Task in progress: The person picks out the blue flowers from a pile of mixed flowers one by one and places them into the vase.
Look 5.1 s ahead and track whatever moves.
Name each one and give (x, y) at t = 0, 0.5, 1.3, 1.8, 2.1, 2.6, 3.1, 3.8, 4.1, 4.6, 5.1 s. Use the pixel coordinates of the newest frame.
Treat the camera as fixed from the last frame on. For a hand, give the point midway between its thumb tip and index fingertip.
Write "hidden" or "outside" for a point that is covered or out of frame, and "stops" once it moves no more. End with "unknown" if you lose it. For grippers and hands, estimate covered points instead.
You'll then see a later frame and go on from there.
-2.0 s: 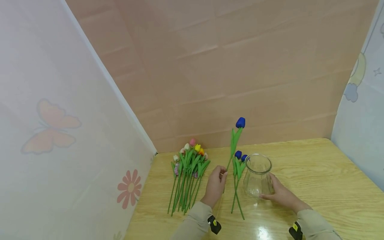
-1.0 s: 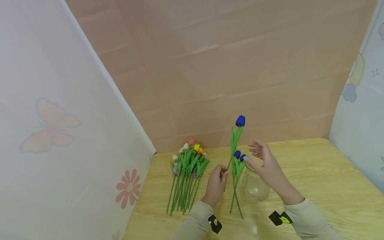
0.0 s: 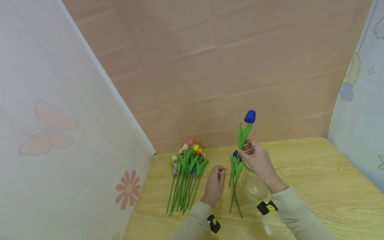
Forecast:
blue tulip: (241, 148) (280, 131) (258, 153) stops
blue tulip: (233, 177) (233, 177) (233, 177) (233, 177) (233, 177) (233, 177) (233, 176) (224, 168) (222, 152) (225, 152) (229, 153)
left hand: (229, 172) (224, 177) (226, 181) (226, 181) (225, 182) (233, 190) (239, 194) (228, 182) (225, 172) (228, 172) (231, 172)
right hand: (244, 148) (284, 133) (264, 156) (270, 152) (272, 164) (268, 182) (268, 183) (267, 182) (268, 182) (279, 164) (249, 153)

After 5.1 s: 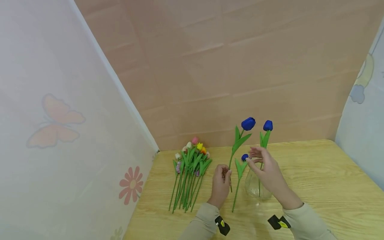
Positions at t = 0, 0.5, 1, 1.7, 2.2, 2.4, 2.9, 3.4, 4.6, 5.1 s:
blue tulip: (233, 153) (238, 154) (251, 150) (289, 139) (267, 155) stops
blue tulip: (239, 179) (239, 179) (239, 179) (239, 179) (239, 179) (239, 179) (239, 179) (239, 179) (239, 179) (233, 173)
left hand: (235, 172) (238, 174) (231, 178) (229, 183) (229, 185) (228, 185) (228, 186) (230, 187) (238, 196) (232, 190)
right hand: (254, 154) (241, 157) (253, 155) (296, 139) (273, 156) (274, 157) (278, 159) (274, 185) stops

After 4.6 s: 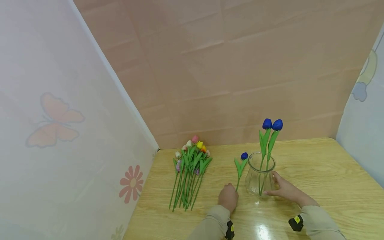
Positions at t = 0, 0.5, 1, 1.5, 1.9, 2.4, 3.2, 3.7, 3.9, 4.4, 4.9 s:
blue tulip: (239, 178) (233, 172) (229, 157) (233, 159) (233, 160) (236, 164) (251, 155) (287, 141) (285, 145) (272, 154) (263, 160)
left hand: (238, 195) (232, 189) (233, 177) (236, 178) (237, 178) (239, 179) (234, 183) (233, 187) stops
right hand: (274, 184) (274, 184) (273, 184) (282, 171) (292, 149) (240, 162) (252, 155) (291, 135) (290, 138) (274, 149) (268, 154)

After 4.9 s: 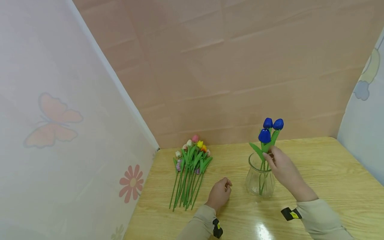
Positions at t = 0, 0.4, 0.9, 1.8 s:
blue tulip: (264, 155) (264, 155) (264, 155) (250, 150)
blue tulip: (272, 145) (272, 145) (272, 145) (254, 151)
blue tulip: (264, 159) (262, 165) (256, 168) (243, 163)
clear glass vase: (260, 175) (260, 175) (260, 175) (248, 169)
right hand: (268, 154) (265, 161) (286, 156) (260, 176)

